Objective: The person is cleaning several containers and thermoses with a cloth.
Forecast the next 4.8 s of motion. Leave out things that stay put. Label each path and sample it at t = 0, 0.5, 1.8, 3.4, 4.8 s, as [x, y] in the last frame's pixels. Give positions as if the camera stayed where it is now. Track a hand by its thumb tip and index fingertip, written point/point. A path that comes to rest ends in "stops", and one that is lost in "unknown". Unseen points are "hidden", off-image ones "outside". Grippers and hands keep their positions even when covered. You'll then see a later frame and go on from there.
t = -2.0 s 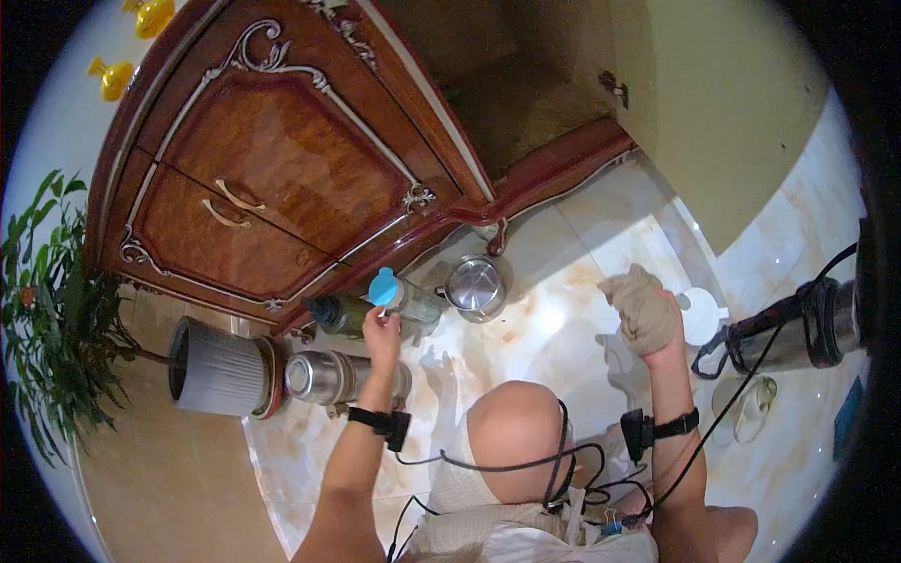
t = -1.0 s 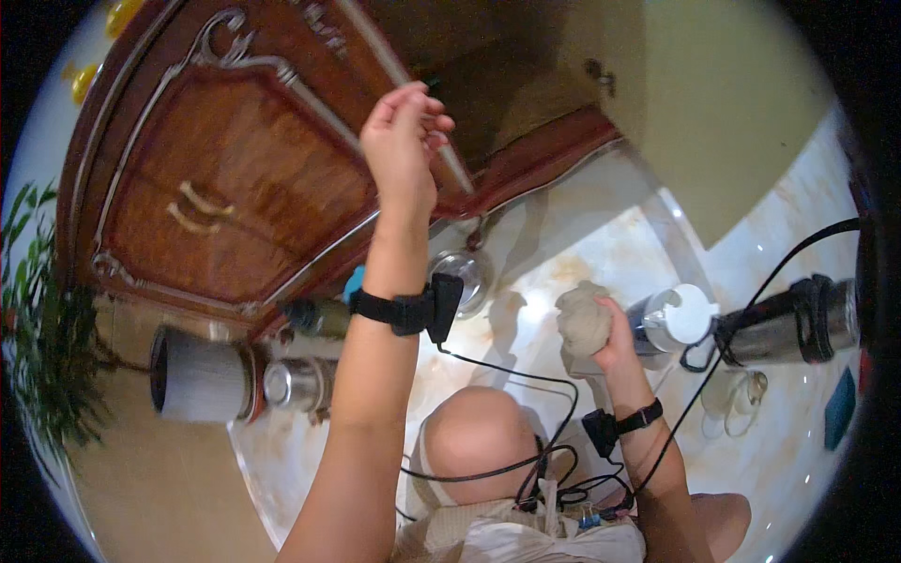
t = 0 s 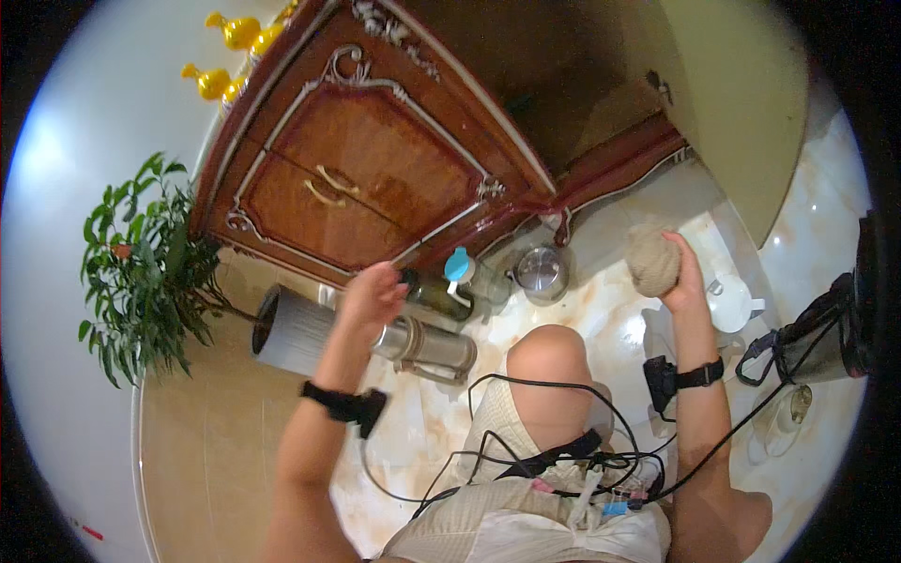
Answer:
beige cleaning cloth: [652, 260] [646, 296] [621, 330] [708, 265] [677, 253]
steel thermos with tan handle: [422, 346] [422, 346] [419, 348] [647, 269] [685, 253]
left hand: [383, 262]/[387, 270] [456, 276]/[455, 270] [410, 369]/[413, 367] [623, 299]/[623, 286] [636, 298]/[642, 277]
right hand: [667, 230]/[648, 229] [657, 271]/[645, 268] [625, 303]/[634, 294] [727, 254]/[731, 239] [627, 257]/[630, 240]

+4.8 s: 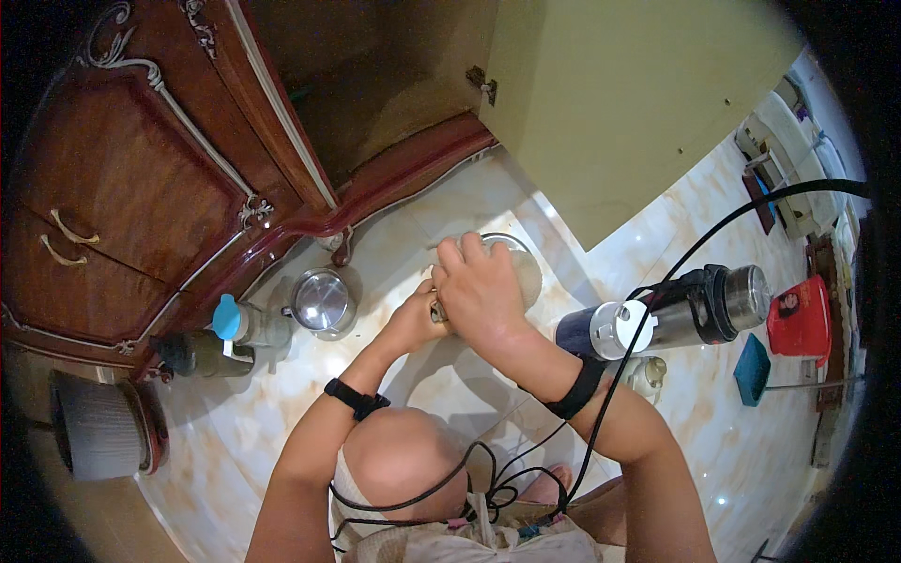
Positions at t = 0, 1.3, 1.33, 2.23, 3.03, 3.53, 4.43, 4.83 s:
beige cleaning cloth: [512, 276] [504, 329] [523, 309] [500, 307] [484, 281] [481, 304] [473, 262] [469, 237]
steel thermos with tan handle: [500, 260] [470, 282] [472, 283] [449, 291] [460, 305] [461, 308] [466, 320] [470, 322]
left hand: [457, 322]/[457, 296] [443, 324]/[446, 303] [444, 325]/[446, 303] [406, 303]/[424, 285] [450, 310]/[442, 242] [439, 336]/[430, 232] [413, 345]/[470, 271] [424, 347]/[477, 273]
right hand: [448, 287]/[449, 266] [516, 343]/[514, 330] [522, 337]/[520, 322] [499, 267]/[488, 249] [476, 305]/[483, 285] [492, 285]/[496, 273] [478, 278]/[479, 265] [459, 267]/[457, 255]

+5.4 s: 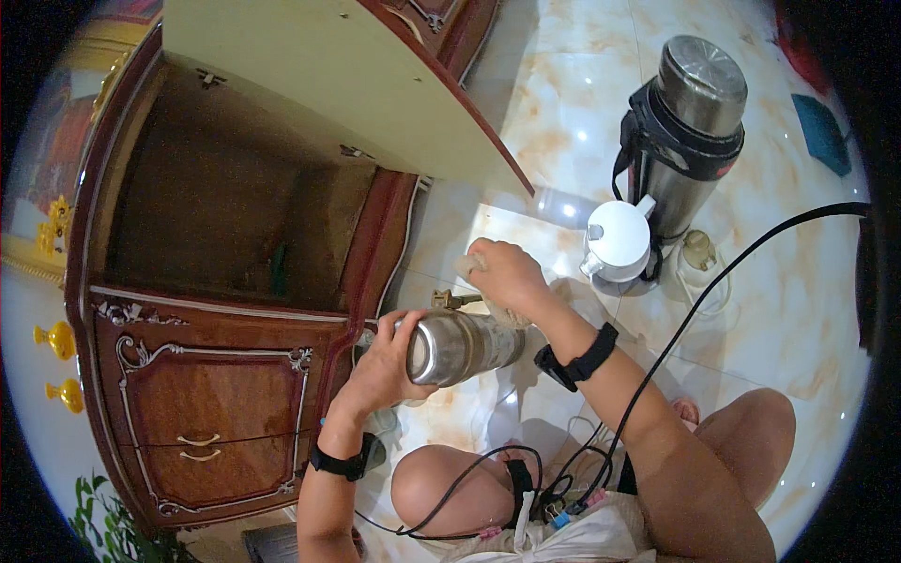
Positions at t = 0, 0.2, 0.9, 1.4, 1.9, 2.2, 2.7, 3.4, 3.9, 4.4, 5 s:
beige cleaning cloth: [496, 301] [398, 301] [446, 318] [518, 349] [488, 347] [504, 331] [466, 305] [468, 374] [533, 324] [402, 327] [420, 351]
steel thermos with tan handle: [466, 345] [468, 356] [443, 346] [457, 340] [437, 370] [437, 375] [445, 373] [439, 373] [442, 365] [444, 336] [421, 331]
left hand: [432, 386]/[426, 312] [439, 388]/[427, 317] [433, 368]/[397, 304] [426, 379]/[400, 316] [410, 428]/[385, 373] [408, 440]/[383, 392] [416, 438]/[401, 397] [417, 425]/[403, 381] [411, 423]/[387, 373] [396, 378]/[354, 334] [374, 345]/[344, 315]
right hand: [469, 276]/[475, 260] [417, 314]/[401, 292] [432, 294]/[427, 275] [510, 327]/[517, 318] [460, 327]/[463, 319] [495, 309]/[504, 305] [467, 306]/[473, 307] [426, 346]/[429, 347] [487, 316]/[491, 316] [417, 348]/[410, 327] [423, 339]/[422, 319]

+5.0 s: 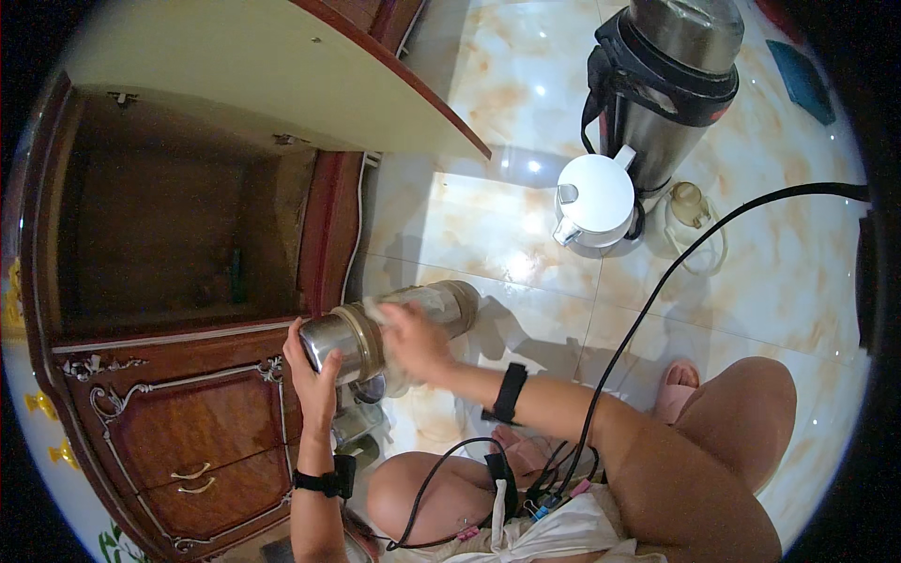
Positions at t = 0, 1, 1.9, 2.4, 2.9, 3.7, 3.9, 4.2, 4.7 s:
beige cleaning cloth: [386, 345] [356, 306] [428, 325] [445, 311] [451, 328] [482, 294] [479, 298] [382, 306] [455, 306]
steel thermos with tan handle: [383, 324] [389, 308] [385, 301] [381, 307] [384, 288] [384, 290] [376, 296] [381, 274] [376, 275]
left hand: [334, 349]/[299, 320] [323, 314]/[285, 314] [341, 296]/[294, 293] [371, 375]/[338, 344] [400, 329]/[390, 317] [366, 326]/[367, 323] [359, 329]/[360, 327] [370, 322]/[375, 318] [364, 310]/[369, 311]
right hand: [387, 331]/[383, 309] [367, 332]/[360, 304] [429, 298]/[430, 274] [446, 282]/[457, 275] [448, 315]/[449, 293] [485, 293]/[484, 270] [479, 303]/[479, 278] [407, 327]/[380, 318] [465, 328]/[459, 321]

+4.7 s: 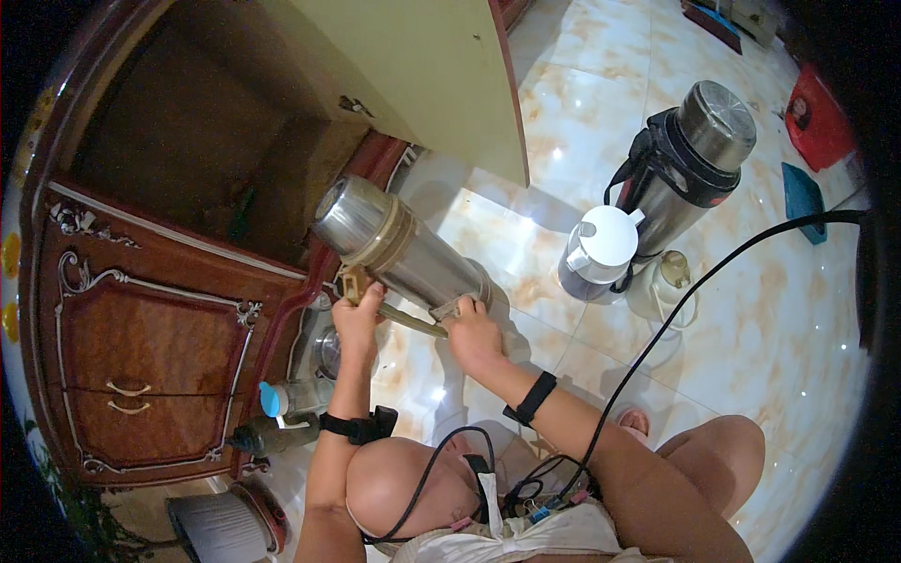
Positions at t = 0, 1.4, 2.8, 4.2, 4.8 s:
beige cleaning cloth: [450, 308] [555, 338] [420, 372] [368, 358] hidden
steel thermos with tan handle: [401, 251] [474, 239] [507, 262] stops
green bottle with dark lid: [270, 435] [270, 435] [270, 435] [309, 442] [351, 439]
clear jug with blue lid: [290, 398] [290, 398] [290, 398] [290, 398] [315, 384]
left hand: [376, 280]/[377, 284] [453, 275]/[452, 270] [339, 395]/[324, 382] [291, 464]/[251, 439] [343, 451]/[326, 416]
right hand: [455, 330]/[450, 323] [543, 304]/[547, 304] [419, 365]/[412, 343] [368, 360]/[360, 329] [370, 386]/[337, 357]

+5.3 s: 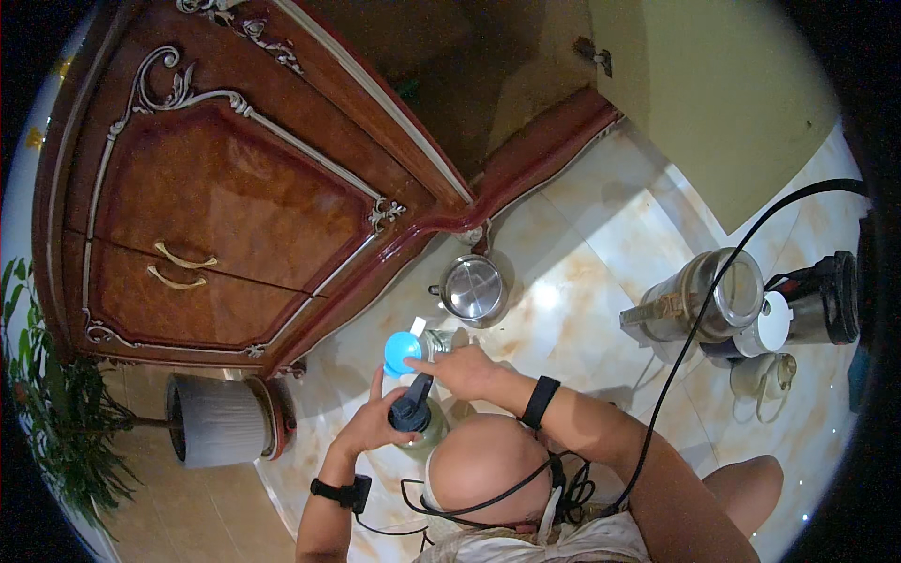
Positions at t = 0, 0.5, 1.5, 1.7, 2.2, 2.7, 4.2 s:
beige cleaning cloth: hidden [527, 333] [571, 346] [575, 348] [578, 286] [594, 305] [559, 339]
green bottle with dark lid: [418, 419] [449, 397] [519, 351] [504, 344] [536, 350] stops
left hand: [416, 439]/[410, 390] [442, 427]/[426, 367] [482, 366]/[443, 287] [457, 348]/[418, 284] [553, 369]/[533, 280] [535, 377]/[514, 287] [523, 371]/[537, 292]
right hand: [451, 375]/[409, 362] [529, 332]/[517, 302] [562, 317]/[556, 317] [571, 320]/[559, 322] [570, 322]/[574, 283] [593, 307]/[600, 278] [553, 314]/[563, 299]

